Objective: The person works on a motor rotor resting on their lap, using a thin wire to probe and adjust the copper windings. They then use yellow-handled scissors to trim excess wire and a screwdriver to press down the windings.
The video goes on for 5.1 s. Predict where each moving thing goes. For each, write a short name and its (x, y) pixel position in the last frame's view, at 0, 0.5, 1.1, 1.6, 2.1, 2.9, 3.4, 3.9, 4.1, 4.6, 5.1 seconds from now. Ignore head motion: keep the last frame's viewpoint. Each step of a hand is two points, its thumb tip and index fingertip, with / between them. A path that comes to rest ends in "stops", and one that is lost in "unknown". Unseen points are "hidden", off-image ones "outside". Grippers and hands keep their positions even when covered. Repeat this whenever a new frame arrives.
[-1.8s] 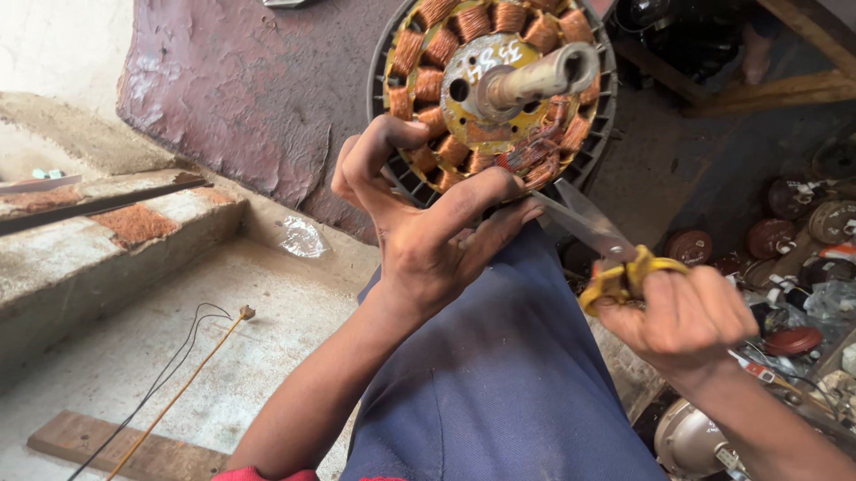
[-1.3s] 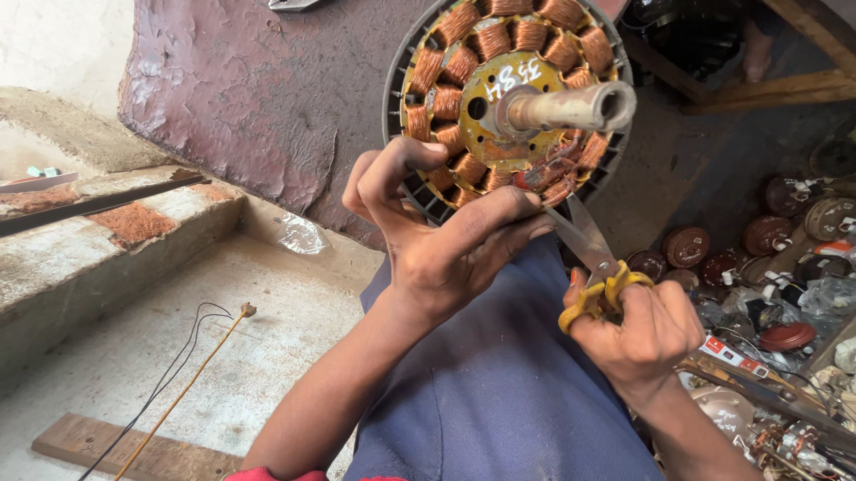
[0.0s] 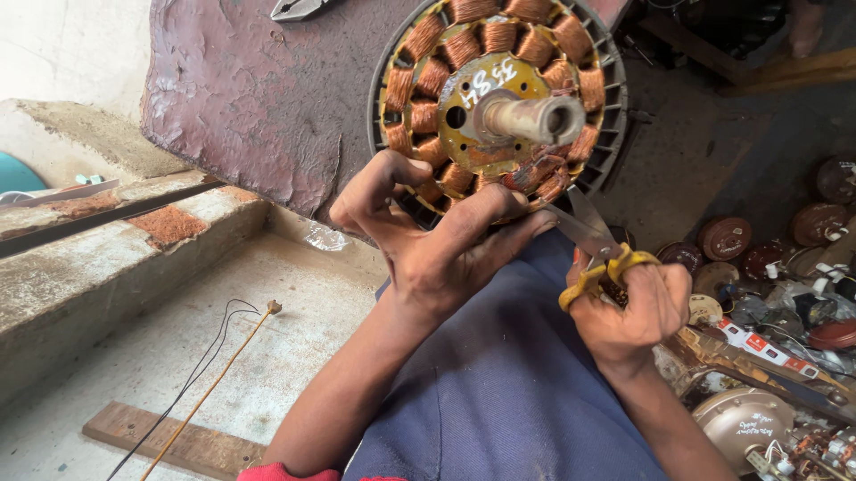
motor rotor with copper windings: (492, 110) (482, 112) (468, 113) (468, 116) (468, 112) (475, 105) (482, 97) (470, 98) (467, 94) (447, 90) (453, 88)
yellow-handled scissors: (605, 258) (594, 252) (596, 255) (594, 255) (601, 258) (619, 252) (657, 252) (634, 267) (629, 267) (655, 285) (660, 244)
left hand: (539, 215)/(499, 196) (547, 212)/(500, 215) (548, 202)/(500, 196) (564, 213)/(512, 204) (565, 215)/(512, 195) (552, 211)/(497, 180) (539, 198)/(540, 192) (516, 222)/(497, 207) (516, 218)/(498, 205) (509, 215)/(489, 210) (504, 198)/(492, 196)
right hand: (580, 254)/(612, 264) (565, 249)/(596, 267) (559, 258)/(598, 274) (560, 261)/(596, 270) (567, 261)/(602, 280) (594, 259)/(625, 301) (602, 275)/(639, 265) (634, 292)/(667, 289) (633, 293)/(667, 301) (643, 315)/(711, 352) (685, 273)/(711, 282)

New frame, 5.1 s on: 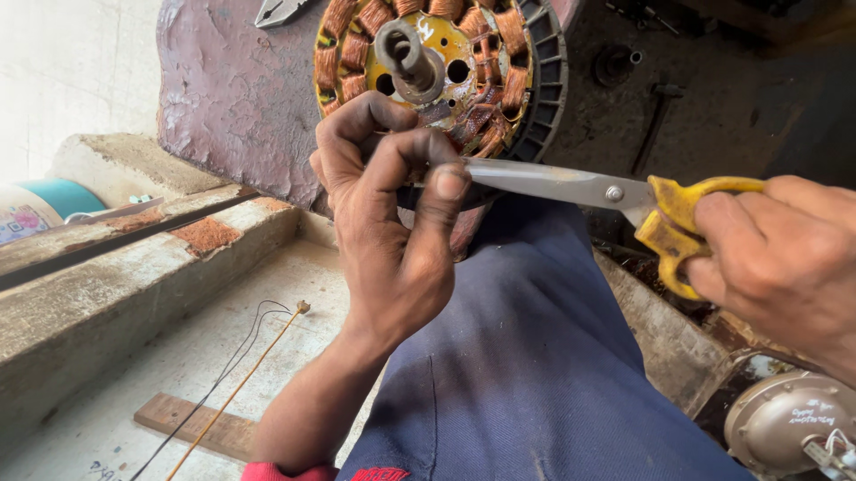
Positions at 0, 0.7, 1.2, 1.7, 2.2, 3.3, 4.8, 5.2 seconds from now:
motor rotor with copper windings: (425, 67) (420, 115) (469, 62) (464, 54) (470, 60) (482, 50) (472, 59) (485, 51)
yellow-handled scissors: (642, 200) outside outside stops
small green-handled screwdriver: hidden hidden hidden outside (619, 178) (628, 156) (615, 166) (640, 160)
left hand: (452, 158)/(445, 160) (295, 243)/(283, 242) (487, 195)/(443, 171) (491, 154)/(418, 98) (498, 159)/(427, 82) (517, 174)/(430, 41) (516, 172)/(394, 8) (500, 173)/(391, 26)
right hand: (690, 237)/(717, 243) (612, 39)/(644, 0) (511, 27)/outside outside (619, 193)/(626, 156) (675, 230)/(627, 149) (673, 214)/(573, 150) (730, 205)/(602, 145)

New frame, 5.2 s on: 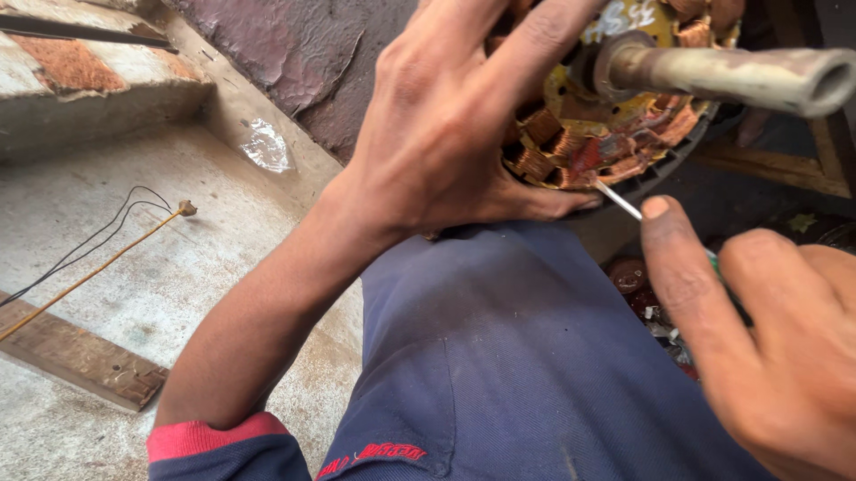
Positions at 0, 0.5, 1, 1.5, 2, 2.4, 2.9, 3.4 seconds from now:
small green-handled screwdriver: (675, 238) (659, 226) (637, 218) (608, 223) (605, 220) stops
left hand: (549, 191)/outside (547, 184)/(569, 6) (549, 190)/outside (562, 196)/outside (552, 193)/outside (558, 190)/outside (556, 188)/outside (557, 189)/outside
right hand: (721, 303)/(658, 212) (695, 269)/(644, 204) (683, 256)/(637, 196) (631, 241)/(625, 196) (626, 233)/(624, 193) (612, 235)/(621, 189) (610, 239)/(616, 193) (618, 229)/(615, 188)

